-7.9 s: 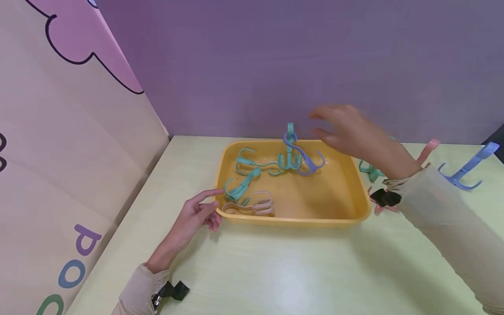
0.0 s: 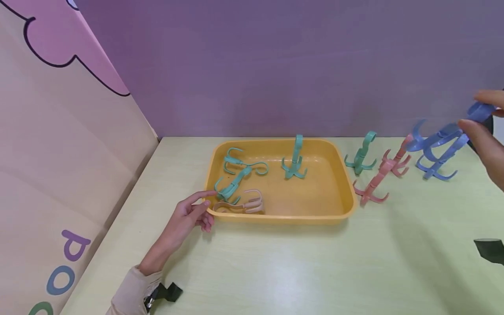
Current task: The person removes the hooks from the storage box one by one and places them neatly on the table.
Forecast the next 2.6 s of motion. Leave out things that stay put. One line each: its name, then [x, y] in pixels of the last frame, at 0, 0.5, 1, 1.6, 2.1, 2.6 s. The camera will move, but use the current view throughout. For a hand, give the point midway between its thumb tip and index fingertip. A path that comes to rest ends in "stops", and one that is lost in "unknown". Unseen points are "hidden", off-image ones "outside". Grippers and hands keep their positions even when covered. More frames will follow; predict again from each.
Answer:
blue plastic hook: hidden [444, 158] [421, 183] [418, 186] [414, 191] [414, 191]

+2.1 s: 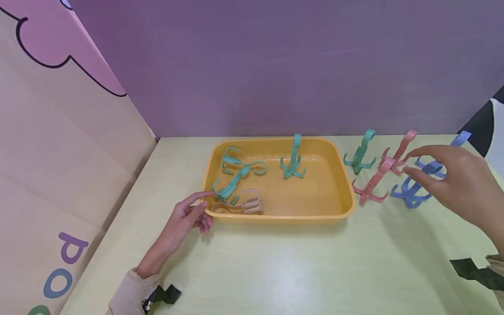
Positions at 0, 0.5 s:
right hand: [410, 164] [397, 165]

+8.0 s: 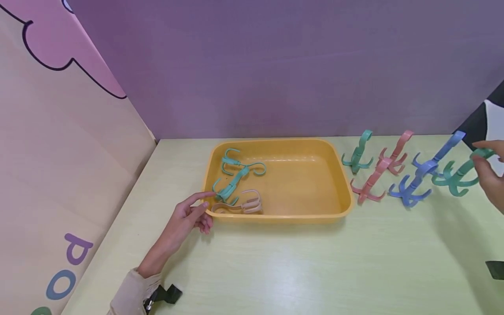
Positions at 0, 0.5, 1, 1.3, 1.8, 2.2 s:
green plastic hook: [462, 171] [457, 184] [460, 185] [453, 188] stops
right hand: [477, 146] [469, 162] [476, 157] [475, 155] [471, 146] [441, 143]

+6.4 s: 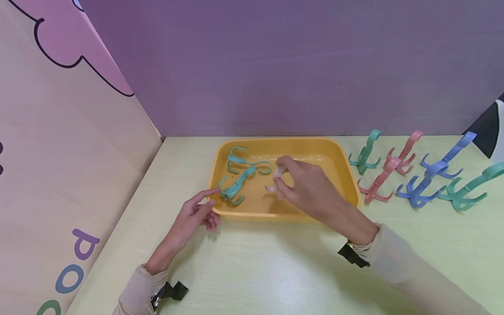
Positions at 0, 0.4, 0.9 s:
beige plastic hook: [278, 182] [292, 178] [312, 178]
right hand: [286, 172] [295, 169] [313, 167]

